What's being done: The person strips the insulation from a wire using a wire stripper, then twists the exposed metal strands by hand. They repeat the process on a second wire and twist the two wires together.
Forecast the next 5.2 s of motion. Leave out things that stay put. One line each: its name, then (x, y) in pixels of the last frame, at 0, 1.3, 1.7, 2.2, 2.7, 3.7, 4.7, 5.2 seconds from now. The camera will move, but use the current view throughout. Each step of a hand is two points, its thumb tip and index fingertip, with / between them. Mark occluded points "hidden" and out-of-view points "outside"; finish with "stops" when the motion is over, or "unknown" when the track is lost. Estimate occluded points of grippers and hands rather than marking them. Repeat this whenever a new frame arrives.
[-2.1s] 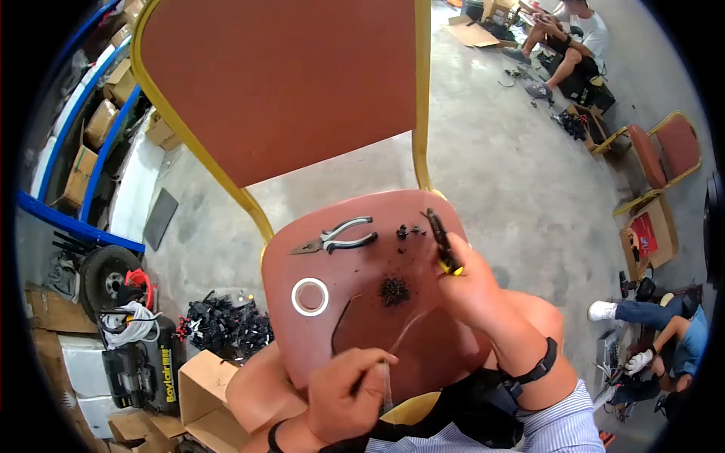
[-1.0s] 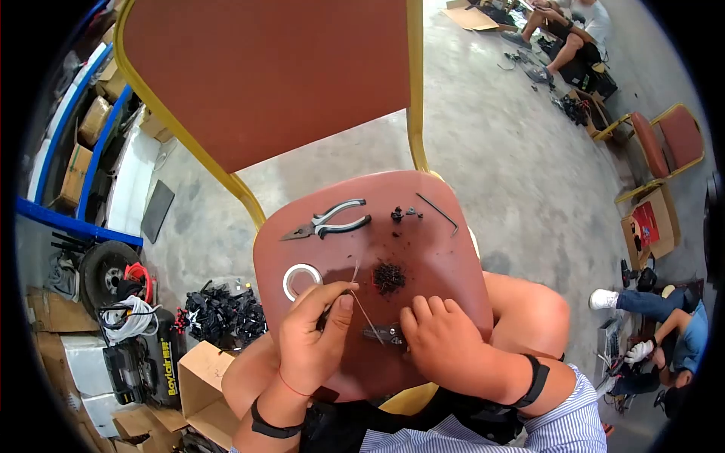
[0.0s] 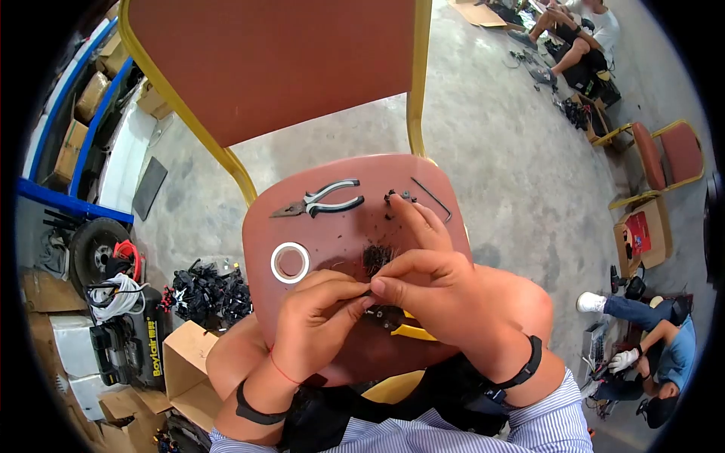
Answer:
right hand: (378, 290)/(379, 279) (390, 276)/(388, 264) (389, 278)/(388, 268) (395, 271)/(393, 261) (394, 269)/(392, 263) (395, 269)/(392, 269) (405, 265)/(402, 259) (406, 263)/(404, 261)

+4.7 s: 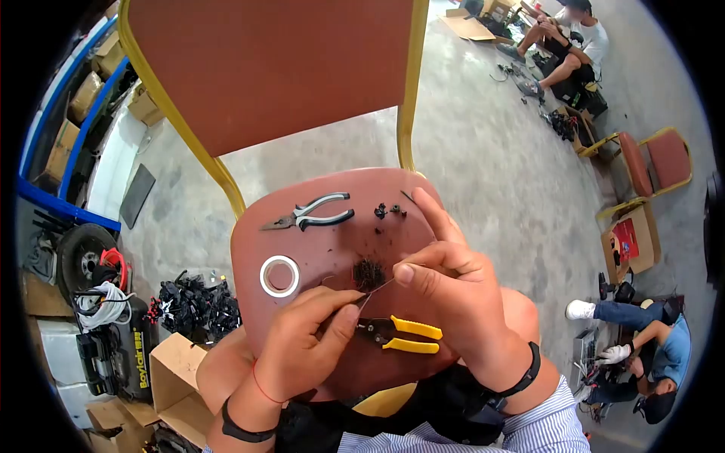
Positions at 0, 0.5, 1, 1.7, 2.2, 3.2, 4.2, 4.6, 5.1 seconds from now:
black wire with stripped strands: (364, 297) (362, 299) (366, 302) (370, 312) (367, 312) (354, 303) (360, 293) (361, 303) (366, 297)
right hand: (401, 278)/(397, 272) (401, 276)/(399, 274) (408, 274)/(403, 270) (418, 270)/(414, 266) (414, 278)/(408, 275) (409, 273)/(407, 275) (412, 264)/(408, 265) stops

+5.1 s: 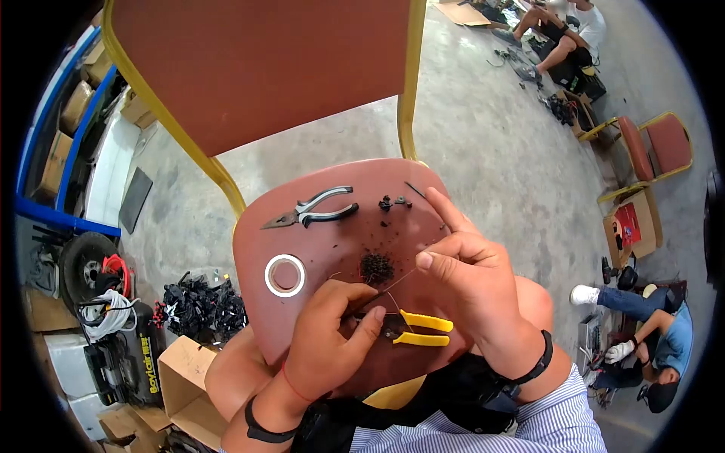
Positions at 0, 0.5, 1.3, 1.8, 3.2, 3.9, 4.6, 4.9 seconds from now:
black wire with stripped strands: (376, 296) (378, 300) (367, 285) (376, 294) (360, 283) (359, 279) (327, 272) (333, 273)
left hand: (373, 311)/(369, 299) (372, 308)/(372, 298) (364, 297)/(359, 287) (373, 304)/(372, 290) (362, 295)/(371, 268) (357, 297)/(372, 285) (330, 285)/(343, 280) (333, 276)/(353, 277)
right hand: (423, 263)/(422, 265) (420, 268)/(420, 267) (393, 273)/(386, 266) (388, 290)/(381, 292) (375, 295)/(359, 279) (368, 280)/(352, 277) (389, 314)/(396, 288) (414, 352)/(413, 311)

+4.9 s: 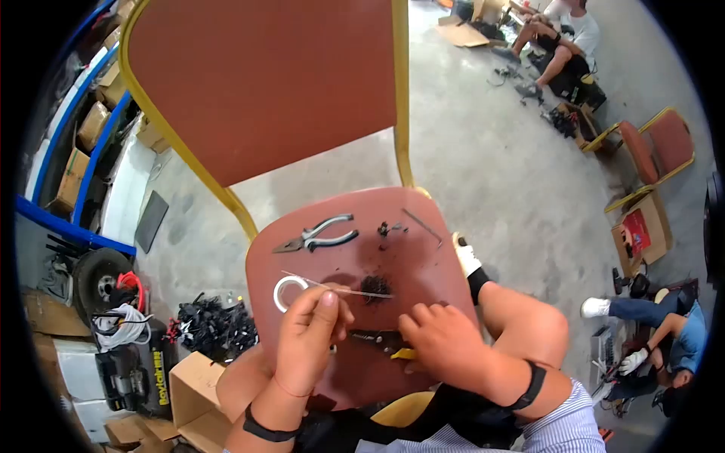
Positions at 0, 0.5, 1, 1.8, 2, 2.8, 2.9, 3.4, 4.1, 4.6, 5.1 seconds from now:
yellow-handled wire stripper: (397, 345) (408, 343) (379, 318) (375, 311) (376, 309) (363, 322) stops
black wire with stripped strands: (330, 290) (305, 294) (302, 295) (304, 296) (316, 297) (328, 297) (330, 296) (331, 297) (325, 299) stops
left hand: (329, 292)/(347, 294) (305, 301)/(318, 291) (300, 305)/(314, 293) (297, 305)/(314, 299) (309, 304)/(327, 301) (327, 307)/(337, 294) (329, 307)/(339, 292) (332, 310)/(339, 296) (327, 304)/(336, 308) (327, 306)/(332, 315) (327, 307)/(328, 300)
right hand: (410, 366)/(408, 327) (407, 356)/(400, 333) (387, 344)/(367, 314) (383, 343)/(358, 307) (385, 341)/(361, 302) (374, 349)/(352, 305) (374, 346)/(351, 303) stops

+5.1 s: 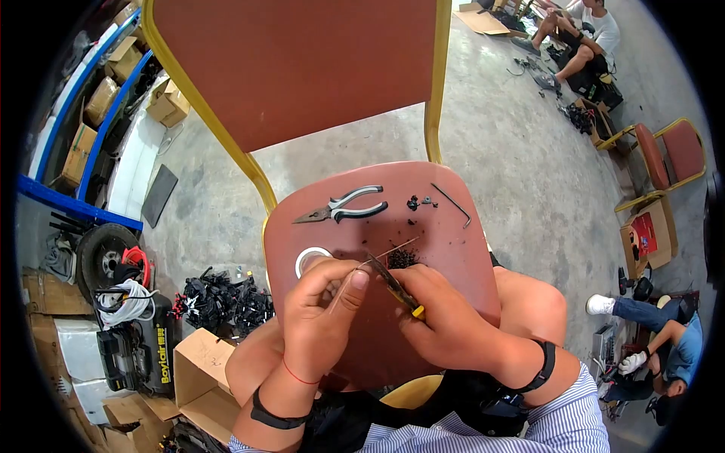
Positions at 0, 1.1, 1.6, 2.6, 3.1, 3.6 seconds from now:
yellow-handled wire stripper: (402, 294) (405, 285) (407, 281) (411, 274) stops
black wire with stripped strands: (360, 266) (368, 278) (369, 281) (377, 282) (374, 282) (371, 281)
left hand: (366, 277)/(366, 270) (379, 287)/(379, 274) (381, 289)/(383, 271) (386, 293)/(389, 262) (382, 290)/(386, 261) (382, 287)/(383, 261)
right hand: (405, 317)/(388, 279) (397, 308)/(389, 274) (406, 305)/(393, 265) (411, 297)/(400, 263) stops

